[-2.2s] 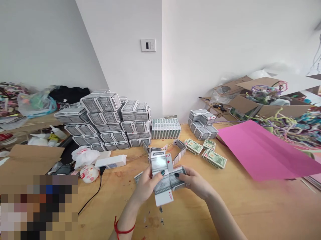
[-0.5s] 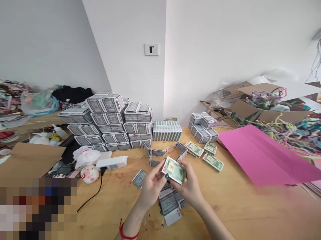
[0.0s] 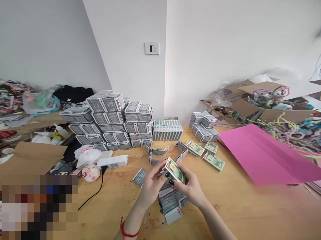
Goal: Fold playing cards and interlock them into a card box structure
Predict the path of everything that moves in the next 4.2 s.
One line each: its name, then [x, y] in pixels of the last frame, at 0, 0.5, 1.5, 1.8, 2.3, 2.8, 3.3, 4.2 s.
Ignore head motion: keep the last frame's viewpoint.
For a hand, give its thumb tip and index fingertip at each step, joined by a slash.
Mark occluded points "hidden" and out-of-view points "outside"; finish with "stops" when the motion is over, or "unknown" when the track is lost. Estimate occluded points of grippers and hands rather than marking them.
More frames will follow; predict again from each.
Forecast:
green playing card box: [174, 171] [171, 173] [170, 174] [172, 173] [173, 173] [177, 169] [189, 180] [177, 177]
left hand: [166, 175]/[168, 161] [165, 174]/[167, 162] [164, 171]/[163, 164] [166, 174]/[167, 164] [165, 175]/[169, 172] [164, 176]/[168, 178] [151, 166]/[153, 166] [161, 175]/[165, 175]
right hand: [173, 183]/[172, 165] [174, 180]/[167, 171] [173, 180]/[173, 169] [179, 178]/[174, 171] [179, 177]/[172, 173] [179, 172]/[181, 165] [187, 169]/[184, 170] [181, 173]/[176, 173]

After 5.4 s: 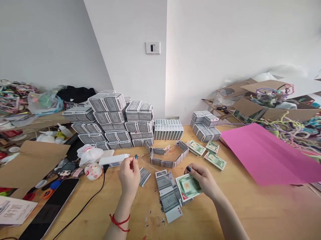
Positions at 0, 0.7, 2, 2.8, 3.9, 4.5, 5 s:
green playing card box: [189, 186] [181, 176] [180, 177] [182, 173] [179, 178] [176, 174] [191, 168]
left hand: [136, 160]/[136, 163] [142, 161]/[142, 155] [171, 176]/[178, 181] [170, 175]/[165, 163] [173, 178]/[175, 176] [164, 172]/[169, 173] [154, 168]/[157, 167]
right hand: [188, 169]/[188, 178] [184, 166]/[181, 168] [184, 165]/[182, 167] [188, 164]/[186, 165] [188, 169]/[185, 169] [184, 189]/[181, 163] [201, 183]/[198, 157]

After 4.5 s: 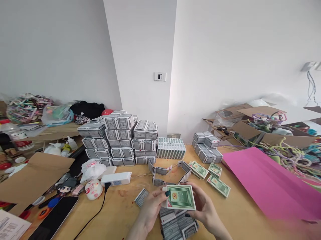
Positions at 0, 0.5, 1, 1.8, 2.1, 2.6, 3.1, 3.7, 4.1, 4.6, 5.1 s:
green playing card box: [181, 197] [196, 191] [209, 186] [178, 191] stops
deck of playing cards with red-printed top card: hidden [167, 190] [150, 193] [157, 216] stops
left hand: [169, 194]/[174, 195] [158, 188]/[162, 188] [144, 186]/[143, 190] [158, 198]/[156, 174] [162, 194]/[163, 179] [145, 182]/[148, 182] [163, 190]/[165, 189] [164, 199]/[165, 178] [162, 188]/[167, 183] [162, 190]/[166, 193] [167, 198]/[172, 195]
right hand: [189, 214]/[186, 185] [206, 209]/[202, 180] [223, 191]/[208, 174] [186, 204]/[184, 180] [184, 205]/[182, 181] [187, 200]/[186, 178] [182, 203]/[184, 182] [187, 204]/[184, 183] stops

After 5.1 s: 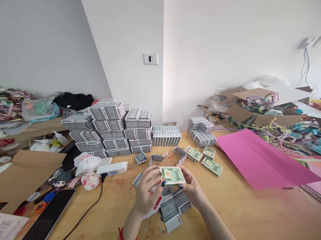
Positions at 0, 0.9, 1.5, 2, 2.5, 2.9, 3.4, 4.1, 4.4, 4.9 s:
cross-shaped assembly of interlocked cards: [171, 207] [171, 207] [171, 207] [171, 207] [171, 207] [171, 207] [171, 207] [180, 199] [184, 197] [185, 196]
green playing card box: [172, 175] [171, 175] [170, 176] [168, 178] [157, 172] [127, 186] [122, 190] stops
deck of playing cards with red-printed top card: [155, 203] [155, 203] [155, 203] [155, 203] [155, 203] [155, 203] [153, 199] [168, 193] [172, 190] [164, 182]
single grey-backed playing card: [137, 180] [137, 180] [137, 180] [137, 180] [137, 180] [137, 180] [137, 180] [155, 171] [160, 170] hidden
left hand: [161, 183]/[167, 180] [158, 176]/[161, 171] [157, 173]/[160, 170] [160, 180]/[158, 166] [148, 169]/[149, 163] [124, 174]/[126, 173] [153, 229]/[152, 182] [171, 206]/[164, 180] [176, 204]/[172, 180] [167, 184]/[162, 172]
right hand: [181, 186]/[177, 168] [178, 186]/[178, 166] [176, 188]/[177, 167] [172, 188]/[174, 169] [172, 186]/[173, 170] [193, 167]/[191, 167] [183, 176]/[180, 176] [178, 179]/[175, 168] [183, 175]/[178, 169] [189, 169]/[187, 163]

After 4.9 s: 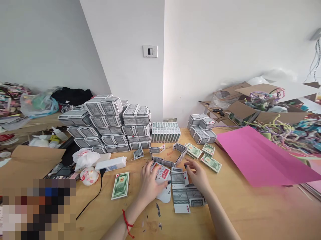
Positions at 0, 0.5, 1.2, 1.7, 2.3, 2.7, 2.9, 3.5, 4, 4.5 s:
cross-shaped assembly of interlocked cards: [183, 193] [183, 194] [183, 194] [183, 194] [183, 194] [180, 194] [171, 189] [169, 187] stops
deck of playing cards with red-printed top card: [162, 179] [160, 181] [160, 181] [160, 181] [160, 181] [158, 179] [159, 176] [152, 179] stops
strip of linked folded cards: [168, 155] [169, 154] [171, 145] [170, 144] [169, 151] [169, 151] [169, 151] [171, 150] [169, 149] [175, 149]
left hand: [165, 181]/[161, 169] [155, 154]/[154, 145] [156, 143]/[164, 137] [158, 140]/[165, 136] [143, 162]/[148, 158] [159, 177]/[150, 160] [164, 179]/[155, 164] [159, 155]/[159, 145] [158, 140]/[162, 137] [167, 139]/[170, 137]
right hand: [187, 167]/[186, 161] [184, 151]/[185, 144] [182, 144]/[180, 136] [180, 143]/[180, 135] [195, 156]/[198, 148] [186, 183]/[185, 169] [176, 180]/[176, 168] [188, 145]/[187, 135] [184, 140]/[182, 138] [187, 142]/[184, 141]

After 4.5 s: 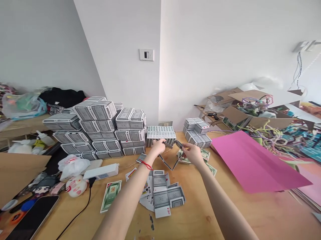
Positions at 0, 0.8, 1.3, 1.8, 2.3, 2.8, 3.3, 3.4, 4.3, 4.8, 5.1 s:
cross-shaped assembly of interlocked cards: [164, 196] [164, 196] [164, 189] [165, 191] [170, 197] [169, 198] [172, 200] [172, 200] [172, 200] [178, 196] [194, 186]
deck of playing cards with red-printed top card: [148, 189] [148, 189] [148, 189] [148, 189] [148, 189] [148, 189] [148, 196] [148, 196] [140, 210] [140, 210] [135, 200]
strip of linked folded cards: [171, 155] [162, 154] stops
left hand: [163, 144]/[165, 142] [150, 162]/[152, 156] [157, 208]/[166, 191] [160, 182]/[159, 170] [140, 162]/[141, 161] [142, 164]/[141, 154] [154, 177]/[153, 175] [154, 176]/[152, 176] [150, 166]/[155, 158] [164, 169]/[164, 161] [160, 200]/[168, 197]
right hand: [182, 147]/[180, 147] [180, 158]/[177, 152] [176, 193]/[169, 180] [171, 174]/[170, 174] [175, 174]/[172, 176] [166, 180]/[162, 182] [167, 182]/[163, 183] [168, 182]/[164, 183] [164, 170]/[164, 173] [163, 202]/[160, 203] [180, 184]/[178, 184]

